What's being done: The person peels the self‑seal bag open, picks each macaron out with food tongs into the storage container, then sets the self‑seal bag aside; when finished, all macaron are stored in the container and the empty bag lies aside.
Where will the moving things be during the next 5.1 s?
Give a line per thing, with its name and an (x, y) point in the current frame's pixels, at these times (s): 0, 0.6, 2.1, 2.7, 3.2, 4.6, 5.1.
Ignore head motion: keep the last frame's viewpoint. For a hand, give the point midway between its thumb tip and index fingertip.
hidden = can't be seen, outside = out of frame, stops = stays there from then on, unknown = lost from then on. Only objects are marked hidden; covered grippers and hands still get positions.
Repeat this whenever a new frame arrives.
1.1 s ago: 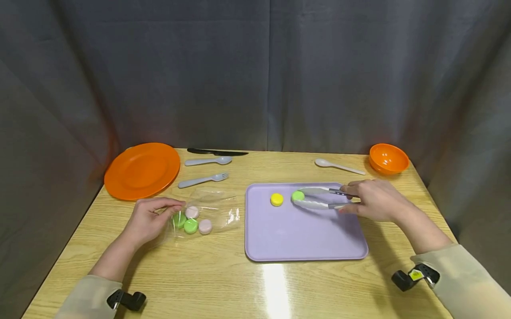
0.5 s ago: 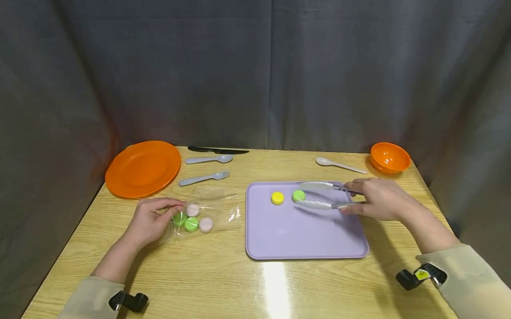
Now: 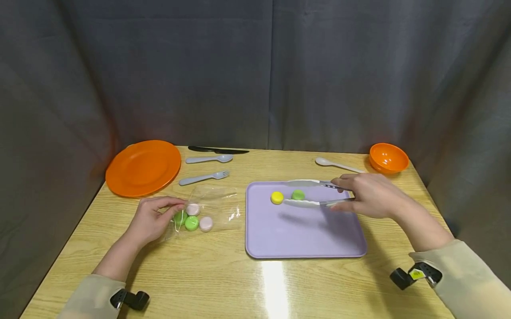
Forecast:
white-tipped metal food tongs: (319, 193) (289, 196) (253, 204) (233, 216) (233, 216) (314, 194) (339, 194)
pale pink macaron: (206, 223) (206, 223) (206, 223) (206, 223) (206, 223) (285, 195) (311, 194)
right hand: (327, 197) (297, 197) (262, 202) (247, 213) (248, 215) (322, 196) (346, 197)

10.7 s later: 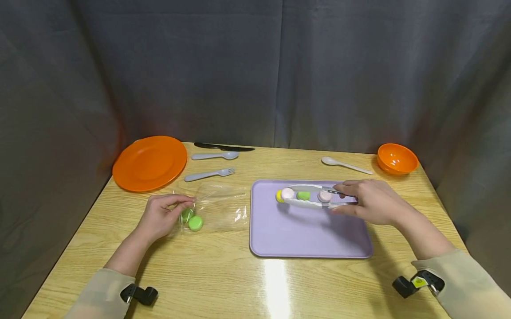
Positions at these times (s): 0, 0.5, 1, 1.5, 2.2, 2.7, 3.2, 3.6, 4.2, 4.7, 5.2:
white-tipped metal food tongs: (321, 197) (345, 201) (329, 213) (320, 217) (300, 205) (268, 204) (243, 210) (231, 215) (226, 216) (239, 206) (267, 201)
pale pink macaron: (287, 194) (310, 197) (294, 210) (286, 216) stops
green macaron: (195, 223) (195, 223) (195, 223) (195, 223) (195, 223) (195, 223) (195, 223) (195, 223) (195, 222) (208, 211) (235, 204)
right hand: (328, 198) (351, 201) (336, 212) (326, 216) (308, 205) (279, 204) (255, 208) (241, 212) (242, 215) (251, 205) (278, 204)

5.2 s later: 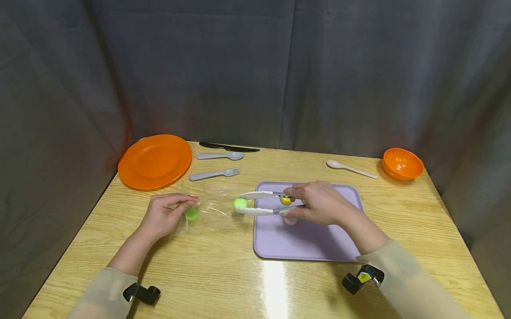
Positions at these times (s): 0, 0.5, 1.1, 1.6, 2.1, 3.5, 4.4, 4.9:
white-tipped metal food tongs: (272, 203) (307, 205) (345, 216) (350, 223) (346, 215) (259, 200) (224, 209) (223, 211)
green macaron: (240, 205) (273, 204) (308, 212) (314, 219) stops
right hand: (283, 205) (315, 208) (351, 216) (356, 222) (351, 215) (270, 202) (239, 210) (238, 213)

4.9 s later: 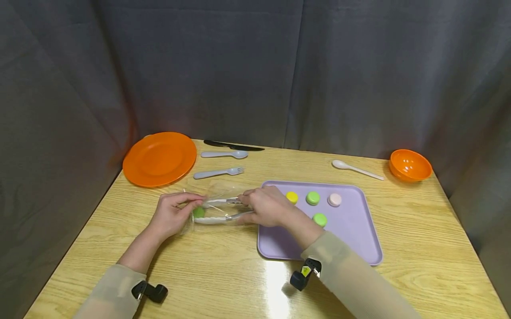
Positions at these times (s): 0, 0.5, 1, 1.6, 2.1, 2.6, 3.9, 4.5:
white-tipped metal food tongs: (227, 210) (239, 208) (272, 204) (330, 207) (370, 220) (381, 229) (415, 220) (410, 226)
green macaron: (199, 213) (208, 209) (240, 204) (293, 202) (331, 209) (343, 218) (340, 221) (340, 221)
left hand: (208, 199) (206, 199) (205, 200) (204, 200) (206, 200) (205, 200) (211, 209) (213, 214)
right hand: (243, 213) (251, 207) (282, 206) (337, 209) (377, 221) (387, 230) (409, 232) (408, 229)

